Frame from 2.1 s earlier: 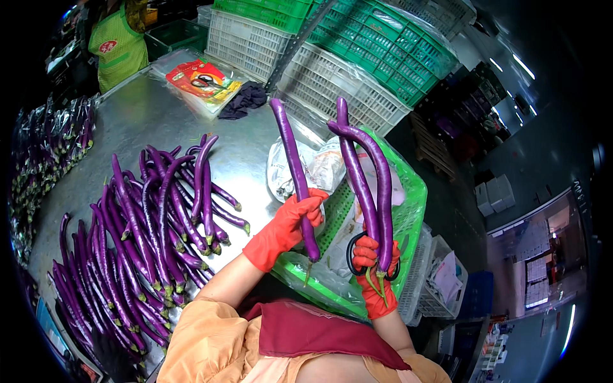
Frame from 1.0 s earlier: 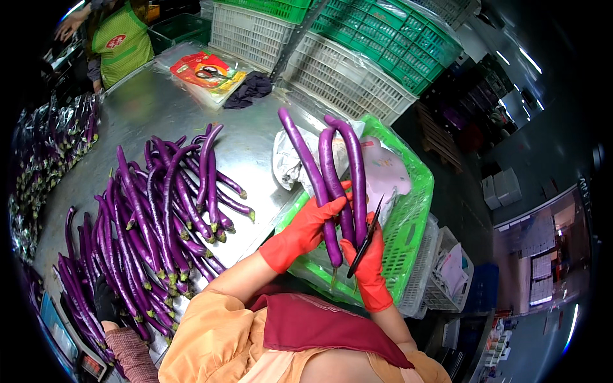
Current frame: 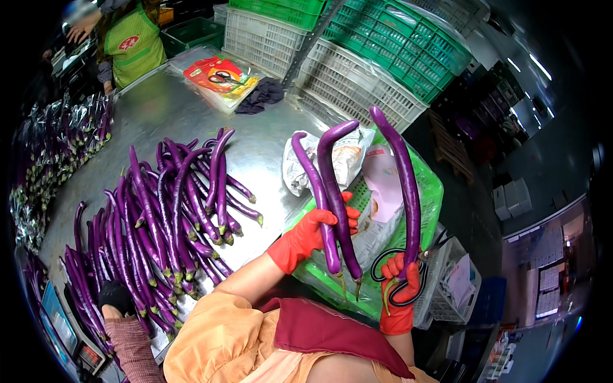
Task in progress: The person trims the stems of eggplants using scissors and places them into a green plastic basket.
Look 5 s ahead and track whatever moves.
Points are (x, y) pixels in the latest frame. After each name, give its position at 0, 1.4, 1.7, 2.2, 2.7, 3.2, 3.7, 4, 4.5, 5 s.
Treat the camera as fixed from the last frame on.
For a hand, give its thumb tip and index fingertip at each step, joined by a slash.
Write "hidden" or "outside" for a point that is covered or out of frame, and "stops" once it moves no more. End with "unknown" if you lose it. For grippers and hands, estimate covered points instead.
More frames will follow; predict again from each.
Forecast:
long slender purple eggplant: (318, 194) (372, 195) (378, 182) (383, 183) (384, 175) (378, 181) (368, 166) (374, 168) (303, 182) (140, 175)
dark purple eggplant: (332, 194) (385, 210) (393, 192) (401, 193) (397, 189) (388, 193) (378, 176) (384, 179) (319, 174) (154, 179)
curved purple eggplant: (409, 184) (425, 197) (477, 237) hidden hidden hidden hidden hidden hidden hidden
black scissors: (407, 271) (427, 238) (467, 270) (409, 255) (410, 245) (408, 272) (403, 256) (385, 254) (379, 234) (356, 202)
left hand: (332, 221)/(350, 195) (392, 206)/(403, 203) (400, 223)/(410, 207) (409, 239)/(423, 215) (406, 212)/(409, 201) (396, 195)/(402, 195) (386, 181)/(386, 177) (393, 186)/(390, 182) (353, 194)/(350, 178) (174, 182)/(168, 171)
right hand: (414, 264)/(414, 242) (416, 232)/(417, 216) (461, 260)/(467, 252) (400, 267)/(404, 247) (396, 249)/(400, 229) (403, 286)/(403, 261) (398, 261)/(399, 249) (385, 256)/(385, 250) (384, 237)/(383, 232) (342, 205)/(343, 201)

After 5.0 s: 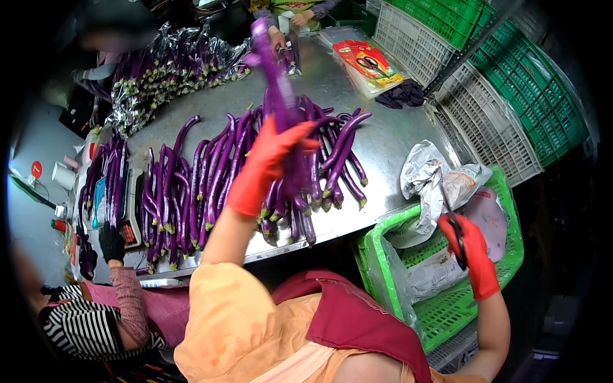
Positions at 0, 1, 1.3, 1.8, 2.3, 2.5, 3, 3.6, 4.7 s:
black scissors: (454, 228) (377, 168) (377, 168) (377, 168) (377, 168) (377, 168) (377, 168) hidden hidden
crumpled newspaper sheet: (436, 184) (456, 188) (467, 204) (524, 283) (488, 375) outside outside outside (458, 363)
printed newspaper sheet: (433, 275) (432, 278) (444, 281) (476, 301) (447, 371) outside outside outside (433, 361)
pink paper sheet: (487, 222) (487, 222) (487, 222) (461, 233) (436, 242) (429, 233) (458, 179) (464, 381) (462, 347)
left hand: (309, 130)/(305, 119) (439, 210)/(457, 178) (451, 190)/(461, 186) (537, 287)/(553, 261) (459, 278)/(469, 244) (441, 278)/(448, 262) (482, 195)/(482, 188) outside (433, 382)/(429, 377)
right hand: (441, 224)/(443, 222) (459, 265)/(472, 277) (478, 267)/(478, 263) (526, 304)/(532, 289) outside outside outside outside (448, 367)/(447, 365)

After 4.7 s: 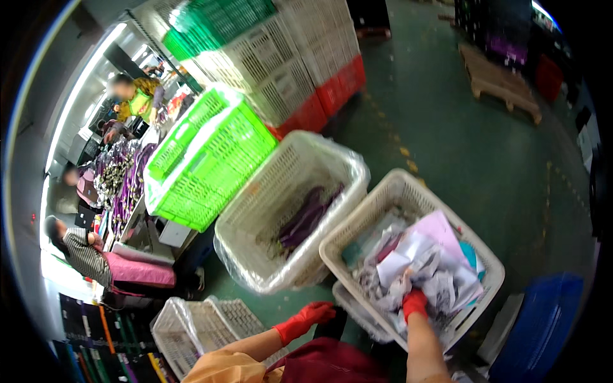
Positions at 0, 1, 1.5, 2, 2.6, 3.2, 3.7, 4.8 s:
crumpled newspaper sheet: (426, 280) (421, 287) (457, 251) (466, 216) (460, 214) (451, 123) (452, 116) (423, 92)
printed newspaper sheet: (388, 292) (381, 276) (420, 235) (437, 205) (430, 205) (427, 125) (431, 122) (403, 96)
pink paper sheet: (410, 254) (410, 249) (437, 210) (452, 173) (442, 172) (424, 103) (423, 100) (399, 77)
white crate of waste paper: (412, 259) (419, 266) (448, 224) (459, 181) (457, 164) (434, 101) (432, 95) (408, 74)
small white scrap bin: (359, 314) (364, 314) (399, 270) (413, 219) (417, 216) (422, 130) (418, 115) (393, 98)
left hand: (328, 307)/(332, 305) (305, 354)/(308, 352) (322, 336)/(326, 335) (372, 288)/(374, 290) (417, 280)/(415, 279) (418, 237)/(421, 242) (413, 166)/(415, 173) (409, 149)/(411, 157)
right hand: (403, 291)/(409, 289) (455, 313)/(458, 314) (484, 279)/(484, 279) (493, 245)/(490, 246) (495, 230)/(494, 228) (479, 131)/(478, 133) (478, 116)/(478, 118) (450, 95)/(449, 100)

